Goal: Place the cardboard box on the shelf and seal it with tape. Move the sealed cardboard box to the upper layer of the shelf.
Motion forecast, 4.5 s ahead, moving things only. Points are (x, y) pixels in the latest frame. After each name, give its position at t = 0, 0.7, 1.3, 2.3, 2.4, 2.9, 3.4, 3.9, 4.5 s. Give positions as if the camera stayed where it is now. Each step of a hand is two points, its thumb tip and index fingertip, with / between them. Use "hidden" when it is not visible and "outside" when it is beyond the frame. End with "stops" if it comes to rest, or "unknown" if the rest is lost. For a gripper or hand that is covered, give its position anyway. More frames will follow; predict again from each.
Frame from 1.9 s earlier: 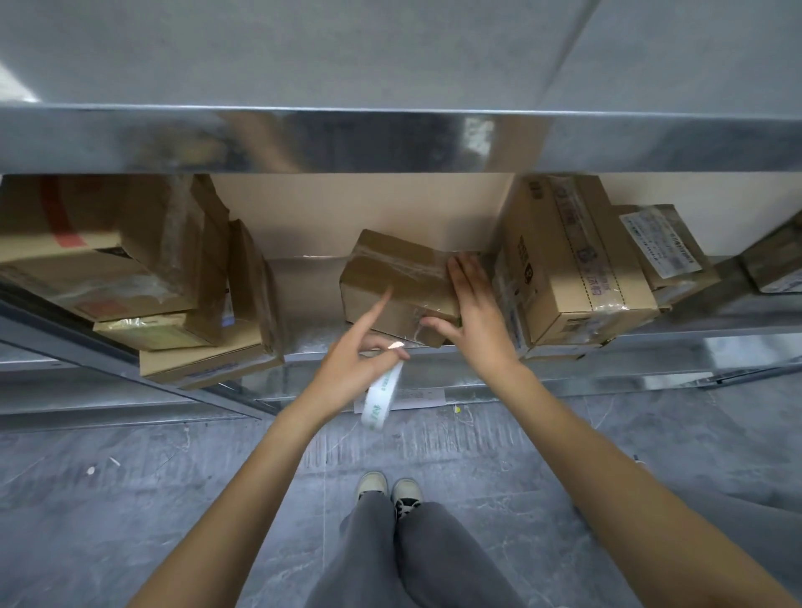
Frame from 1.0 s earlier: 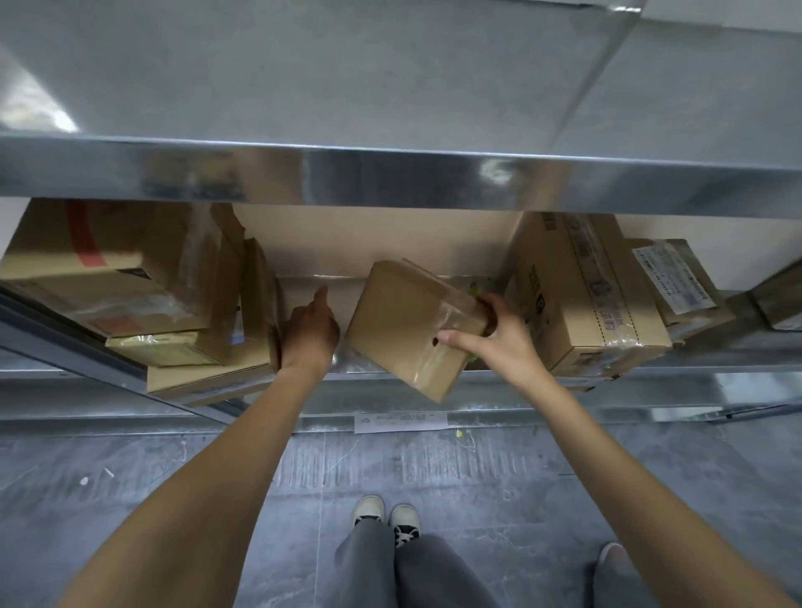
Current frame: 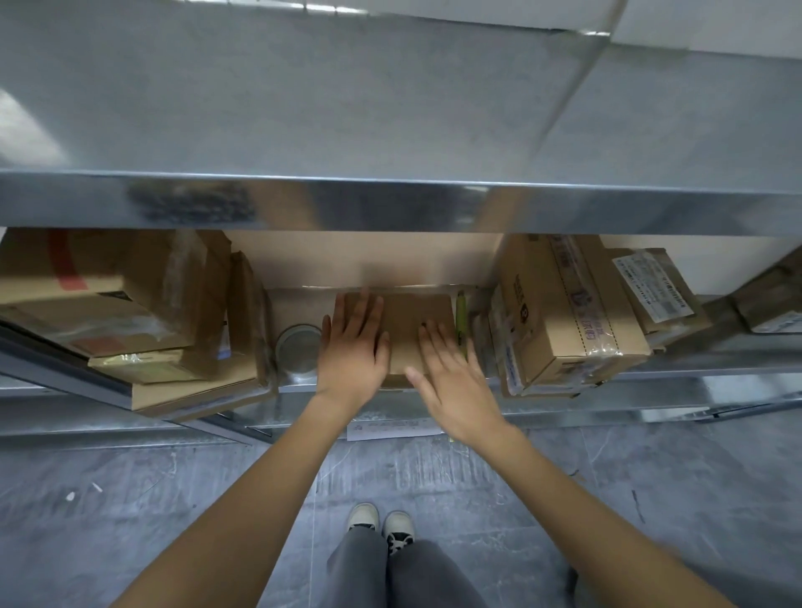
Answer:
brown cardboard box with white and blue label: (401, 336) (406, 349) (402, 339) (394, 349) (394, 349) (400, 351) (421, 425) outside hidden
left hand: (384, 333)/(378, 305) (370, 325)/(338, 297) (361, 294)/(370, 313) (367, 324)/(349, 325) (367, 324)/(342, 321) (339, 349)/(346, 344) (351, 435)/(349, 414) outside unknown
right hand: (411, 367)/(423, 326) (449, 332)/(456, 329) (410, 371)/(429, 309) (409, 379)/(421, 329) (410, 388)/(423, 336) (466, 343)/(463, 350) (505, 420)/(483, 402) outside/(671, 557) unknown

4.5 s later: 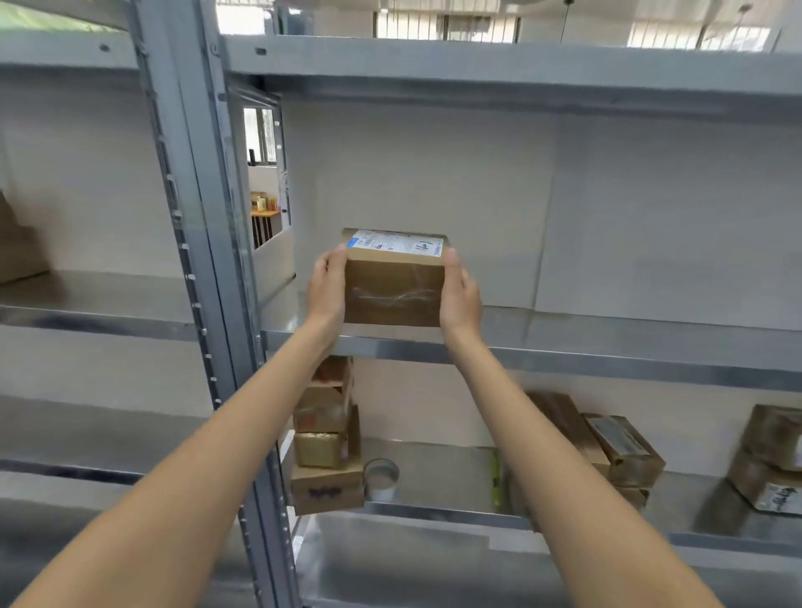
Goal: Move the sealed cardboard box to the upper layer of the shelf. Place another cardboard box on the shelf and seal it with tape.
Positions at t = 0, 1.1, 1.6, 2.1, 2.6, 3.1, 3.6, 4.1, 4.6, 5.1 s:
brown cardboard box with white and blue label: (393, 278) (381, 307) stops
small cardboard box with red stripe: (326, 391) (326, 391) (331, 389) (447, 429) (453, 464) (446, 468) (445, 467) (445, 460) (450, 452) (450, 452)
roll of clear tape: (381, 478) (381, 478) (381, 478) (381, 478) (381, 478) (381, 478) (381, 478) (388, 485) (424, 479) (436, 490)
left hand: (339, 244)/(349, 253) (291, 389)/(283, 386) (311, 376)/(309, 380) (435, 444)/(425, 434) (454, 491)/(429, 469) (415, 447)/(413, 463) (405, 452)/(405, 470) (396, 494)/(393, 487) (428, 484)/(433, 495) (441, 494)/(446, 506)
right hand: (454, 250)/(437, 249) (362, 388)/(367, 390) (353, 373)/(346, 380) (473, 442)/(476, 433) (474, 471)/(476, 463) (465, 447)/(466, 439) (454, 432)/(465, 431) (454, 424)/(461, 418) (420, 448)/(416, 461) (435, 469)/(429, 470)

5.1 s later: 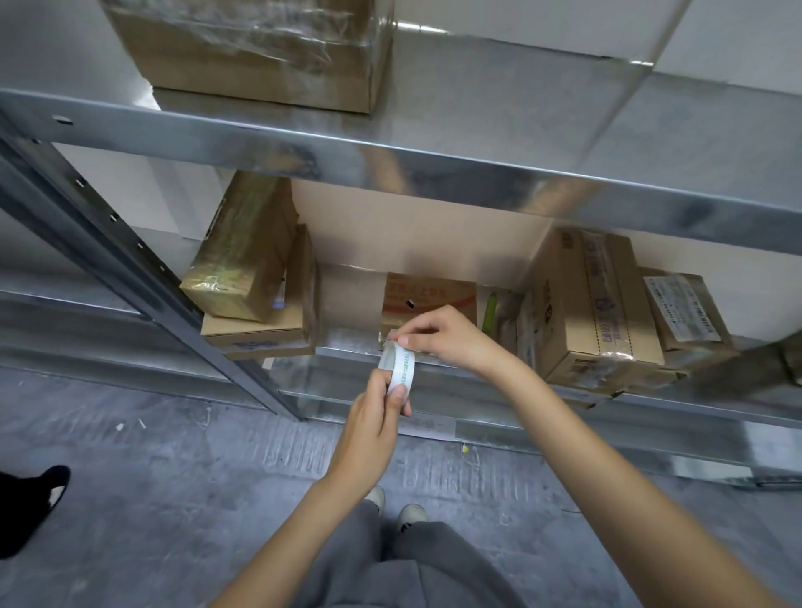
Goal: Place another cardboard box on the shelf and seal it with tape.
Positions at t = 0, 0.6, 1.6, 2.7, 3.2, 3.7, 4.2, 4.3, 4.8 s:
roll of clear tape: (397, 367) (397, 366) (409, 374) (397, 364) (393, 360) (382, 355) (380, 352) stops
left hand: (400, 384)/(404, 399) (407, 341)/(406, 357) (417, 338)/(403, 348) (407, 329)/(401, 332) (403, 327)/(399, 330) (374, 305)/(396, 329) (380, 294)/(395, 322) (380, 294)/(394, 324) (381, 293)/(381, 333)
right hand: (399, 340)/(392, 338) (420, 288)/(417, 293) (405, 277)/(416, 272) (403, 268)/(406, 271) (413, 268)/(407, 270) (430, 267)/(422, 270) (408, 347)/(402, 301) (405, 350)/(405, 295) (404, 333)/(430, 277)

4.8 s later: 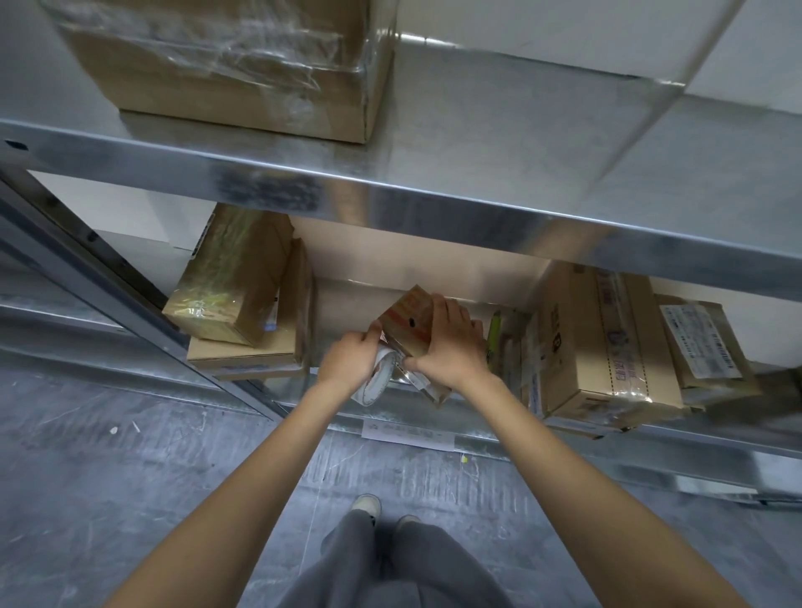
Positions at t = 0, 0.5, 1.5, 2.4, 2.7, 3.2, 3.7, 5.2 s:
small cardboard box with red stripe: (426, 338) (406, 344) (421, 345) (422, 347) (422, 348) (419, 344) (418, 334) (433, 351)
roll of clear tape: (375, 375) (384, 320) (406, 307) (394, 308) (377, 309) (358, 322) (406, 286) (376, 320)
left hand: (378, 316)/(377, 357) (372, 326)/(375, 317) (385, 303)/(376, 299) (376, 308)/(383, 312) (366, 308)/(375, 310) (365, 330)/(381, 340) (392, 290)/(392, 302) (398, 329)/(404, 331)
right hand: (402, 357)/(431, 298) (403, 334)/(430, 316) (421, 334)/(454, 297) (402, 338)/(426, 302) (400, 341)/(425, 300) (372, 358)/(423, 302) (420, 331)/(452, 292) (393, 353)/(454, 308)

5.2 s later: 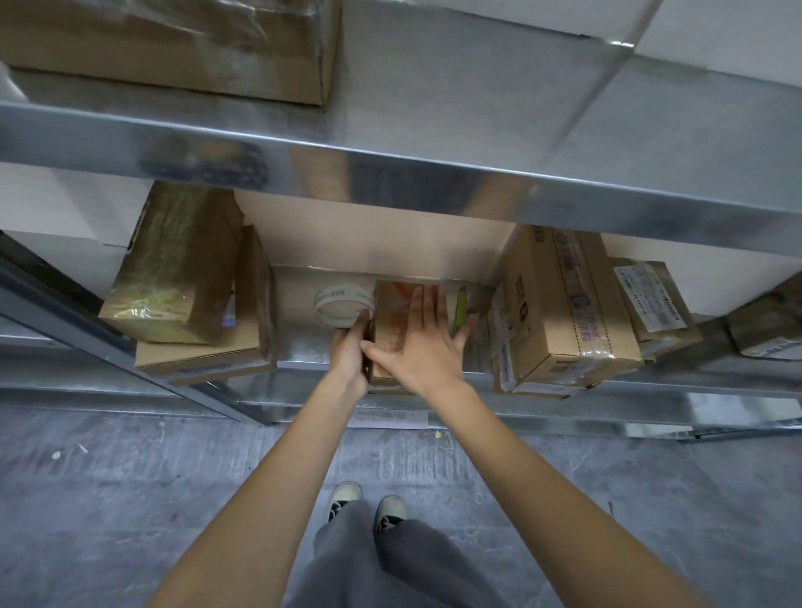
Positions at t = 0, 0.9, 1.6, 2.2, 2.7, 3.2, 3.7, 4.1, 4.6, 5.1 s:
small cardboard box with red stripe: (406, 331) (401, 337) (405, 337) (408, 322) (400, 317) (401, 303) stops
roll of clear tape: (343, 306) (402, 291) (371, 297) (360, 305) (357, 362) (378, 367) (377, 379) (373, 377) (374, 384) (368, 386)
lime green utility knife: (460, 308) (460, 308) (460, 308) (460, 308) (460, 308) (460, 308) (460, 308) (460, 308) (454, 329) (447, 368)
left hand: (367, 312)/(373, 314) (371, 290)/(362, 291) (349, 299)/(340, 290) (329, 319)/(340, 297) (376, 368)/(351, 334) (388, 343)/(372, 301) (389, 351)/(386, 310) (389, 353)/(383, 308) (388, 354)/(382, 312) (387, 355)/(383, 315)
right hand: (365, 337)/(422, 286) (432, 330)/(436, 292) (399, 328)/(421, 290) (374, 340)/(398, 286) (392, 350)/(376, 305) (412, 329)/(376, 295) (419, 330)/(381, 285) (422, 325)/(451, 320) (468, 364)/(469, 344) (471, 364)/(466, 354)

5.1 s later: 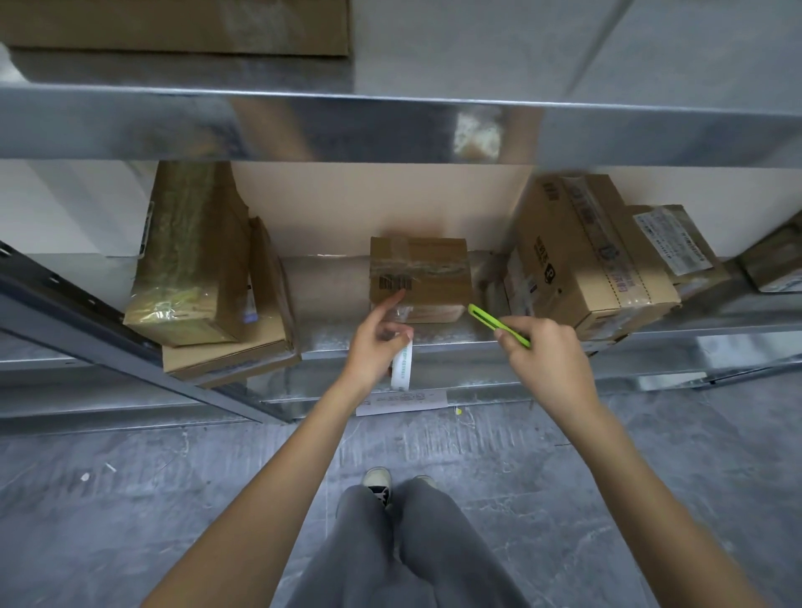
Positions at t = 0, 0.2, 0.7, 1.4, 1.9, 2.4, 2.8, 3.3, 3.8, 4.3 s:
roll of clear tape: (401, 364) (400, 361) (399, 363) (391, 384) (352, 342) (319, 306) (327, 307) stops
lime green utility knife: (497, 326) (464, 334) (440, 329) (487, 341) (490, 290) stops
left hand: (412, 332)/(402, 292) (412, 329)/(404, 288) (411, 333)/(403, 292) (408, 355)/(391, 291) (354, 296)/(336, 255) (354, 296)/(346, 259) (360, 301)/(355, 276) (379, 270)/(369, 253) (377, 266)/(371, 251) (377, 265)/(376, 259)
right hand: (501, 328)/(494, 320) (465, 332)/(457, 322) (441, 326)/(432, 314) (498, 344)/(500, 344) (488, 326)/(482, 280) (417, 280)/(442, 232) (427, 308)/(417, 235) (417, 297)/(410, 228) (394, 317)/(394, 257) (411, 309)/(390, 287)

